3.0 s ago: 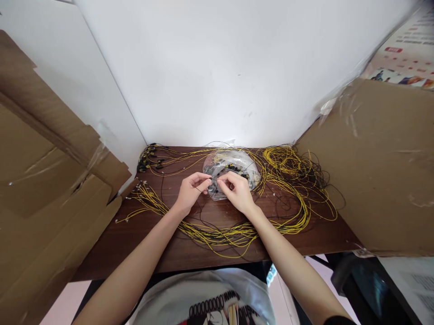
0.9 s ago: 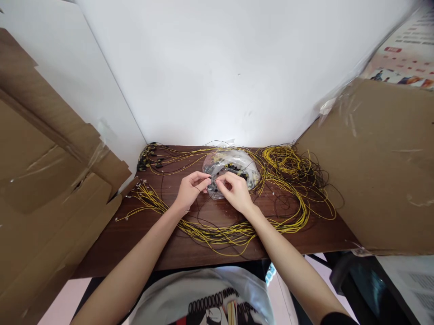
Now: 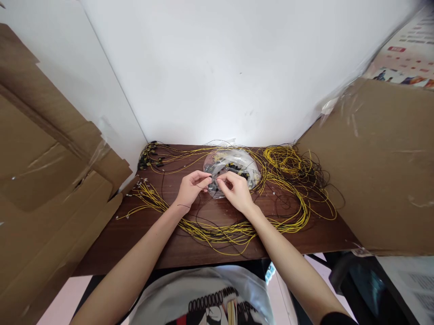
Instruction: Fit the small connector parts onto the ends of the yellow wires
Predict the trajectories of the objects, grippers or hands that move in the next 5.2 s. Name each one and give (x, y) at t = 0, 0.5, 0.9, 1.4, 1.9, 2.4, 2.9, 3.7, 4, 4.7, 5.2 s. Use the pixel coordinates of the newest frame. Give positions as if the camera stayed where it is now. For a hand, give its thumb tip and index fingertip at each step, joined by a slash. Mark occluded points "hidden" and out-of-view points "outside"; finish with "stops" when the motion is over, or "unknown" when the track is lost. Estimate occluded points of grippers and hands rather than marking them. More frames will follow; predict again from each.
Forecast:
thin black wire: (197, 211) (198, 212) (198, 211) (198, 212) (200, 211) (205, 212) (206, 211) stops

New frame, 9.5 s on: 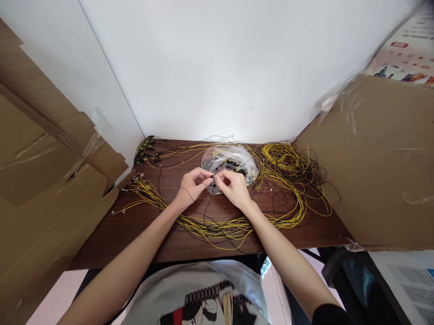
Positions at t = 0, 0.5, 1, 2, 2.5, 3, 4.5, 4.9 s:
left hand: (213, 180)/(212, 177) (214, 180)/(213, 177) (214, 180)/(213, 177) (212, 179)/(214, 174) (212, 180)/(212, 175) (211, 181)/(213, 170) (195, 175)/(201, 167) (199, 175)/(205, 165)
right hand: (217, 178)/(216, 183) (217, 177)/(216, 181) (217, 177)/(215, 181) (218, 177)/(217, 180) (213, 180)/(211, 172) (214, 178)/(213, 174) (218, 175)/(216, 173) (219, 174)/(216, 171)

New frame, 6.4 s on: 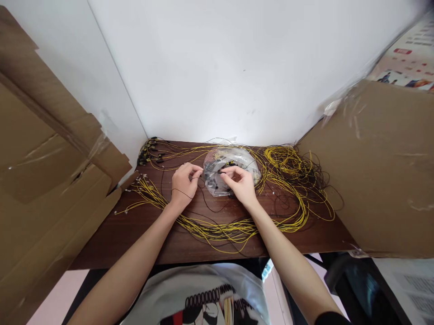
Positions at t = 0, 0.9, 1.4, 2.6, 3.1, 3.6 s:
thin black wire: (204, 200) (211, 164) (203, 185) (201, 187) (206, 171) (208, 163)
small black connector sleeve: (222, 172) (235, 164) (223, 171) (226, 169) (228, 168) (237, 164)
left hand: (200, 171)/(203, 174) (193, 167)/(194, 166) (208, 174)/(211, 174) (203, 175)/(205, 176) (196, 172)/(198, 172) (185, 165)/(184, 164)
right hand: (222, 175)/(222, 173) (235, 167)/(235, 165) (224, 173)/(222, 171) (225, 172)/(225, 169) (227, 171)/(227, 169) (237, 165)/(237, 164)

